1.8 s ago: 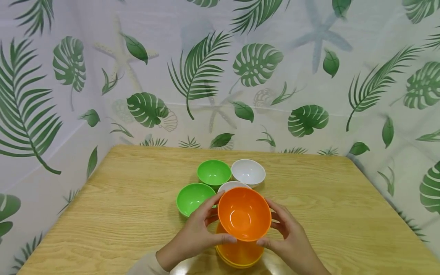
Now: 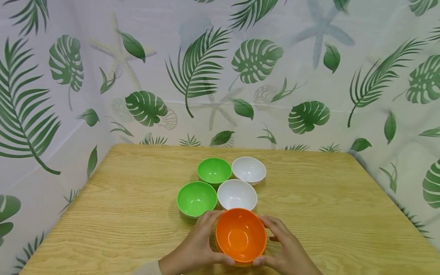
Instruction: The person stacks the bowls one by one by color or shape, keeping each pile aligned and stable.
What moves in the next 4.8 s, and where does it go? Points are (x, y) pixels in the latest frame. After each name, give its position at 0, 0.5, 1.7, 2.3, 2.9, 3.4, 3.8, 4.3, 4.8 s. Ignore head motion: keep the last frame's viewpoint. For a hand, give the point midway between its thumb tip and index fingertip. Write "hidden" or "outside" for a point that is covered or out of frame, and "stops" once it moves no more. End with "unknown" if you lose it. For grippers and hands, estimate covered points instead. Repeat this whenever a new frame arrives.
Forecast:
right hand: (257, 228) (257, 226) (258, 226) (268, 205) (277, 185) (281, 177) (276, 171) (268, 167) (265, 171)

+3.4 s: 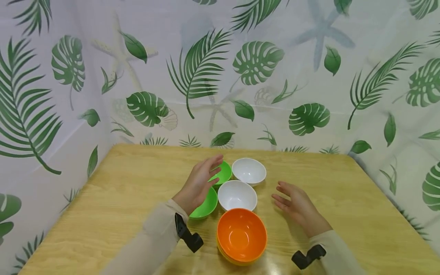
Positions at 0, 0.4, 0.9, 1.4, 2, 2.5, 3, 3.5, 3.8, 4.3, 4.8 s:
white bowl: (249, 172) (249, 172) (249, 172) (249, 170) (251, 171) (253, 169) (252, 163) (243, 165) (240, 168) (239, 173) (241, 174)
left hand: (226, 155) (230, 159) (232, 159) (233, 161) (234, 163) (232, 163) (230, 159) (227, 159) (227, 158) (230, 158) (231, 159)
right hand: (281, 178) (276, 172) (268, 169) (266, 172) (267, 173) (269, 170) (269, 164) (263, 165) (260, 168) (258, 170) (264, 178)

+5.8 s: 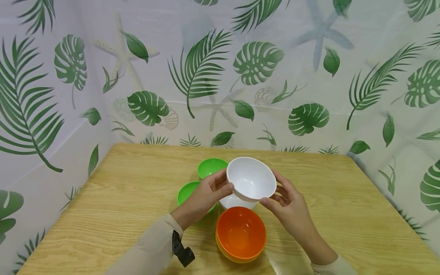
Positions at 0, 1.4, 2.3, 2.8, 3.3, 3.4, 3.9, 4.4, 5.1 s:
white bowl: (251, 179) (245, 214) (243, 229) stops
left hand: (240, 170) (237, 203) (236, 218) stops
right hand: (268, 180) (261, 212) (259, 224) (259, 225) (258, 224) (259, 224) (260, 222) (264, 199) (264, 184)

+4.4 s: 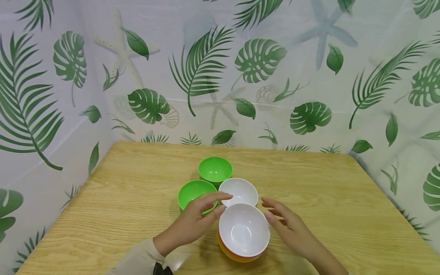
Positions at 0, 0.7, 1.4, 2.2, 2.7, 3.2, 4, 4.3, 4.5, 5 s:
white bowl: (239, 192) (239, 192) (239, 192) (240, 192) (244, 187) (248, 179) (243, 179) (239, 175) (241, 174) (248, 175)
left hand: (235, 197) (226, 171) (225, 167) (225, 169) (226, 168) (227, 169) (230, 170) (226, 167) (226, 167) (233, 168)
right hand: (266, 199) (265, 184) (257, 186) (257, 188) (262, 183) (267, 175) (260, 174) (261, 175) (259, 178) (262, 176)

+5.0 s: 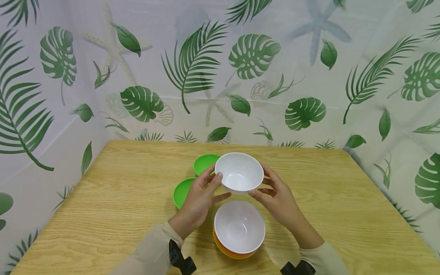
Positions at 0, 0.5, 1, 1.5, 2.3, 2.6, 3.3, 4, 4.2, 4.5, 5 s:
white bowl: (239, 173) (244, 179) (245, 191) (245, 206) (242, 221) (241, 224) (241, 224) (240, 225) (240, 225) (235, 227) (235, 227)
left hand: (228, 165) (234, 176) (236, 184) (236, 197) (234, 213) (233, 214) (234, 215) (233, 214) (234, 213) (233, 209) (215, 186)
right hand: (257, 173) (263, 181) (263, 188) (262, 204) (259, 217) (257, 219) (255, 220) (256, 220) (258, 220) (261, 206) (267, 175)

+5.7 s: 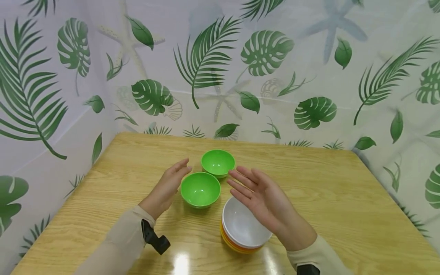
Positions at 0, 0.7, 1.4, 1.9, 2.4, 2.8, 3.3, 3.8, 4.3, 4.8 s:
green bowl: (201, 190) (201, 190) (200, 189) (198, 177) (204, 173) (210, 169) (223, 168) (233, 173) (247, 183) (254, 197)
left hand: (199, 160) (198, 176) (195, 178) (193, 167) (197, 163) (202, 159) (210, 161) (220, 167) (234, 174) (242, 185)

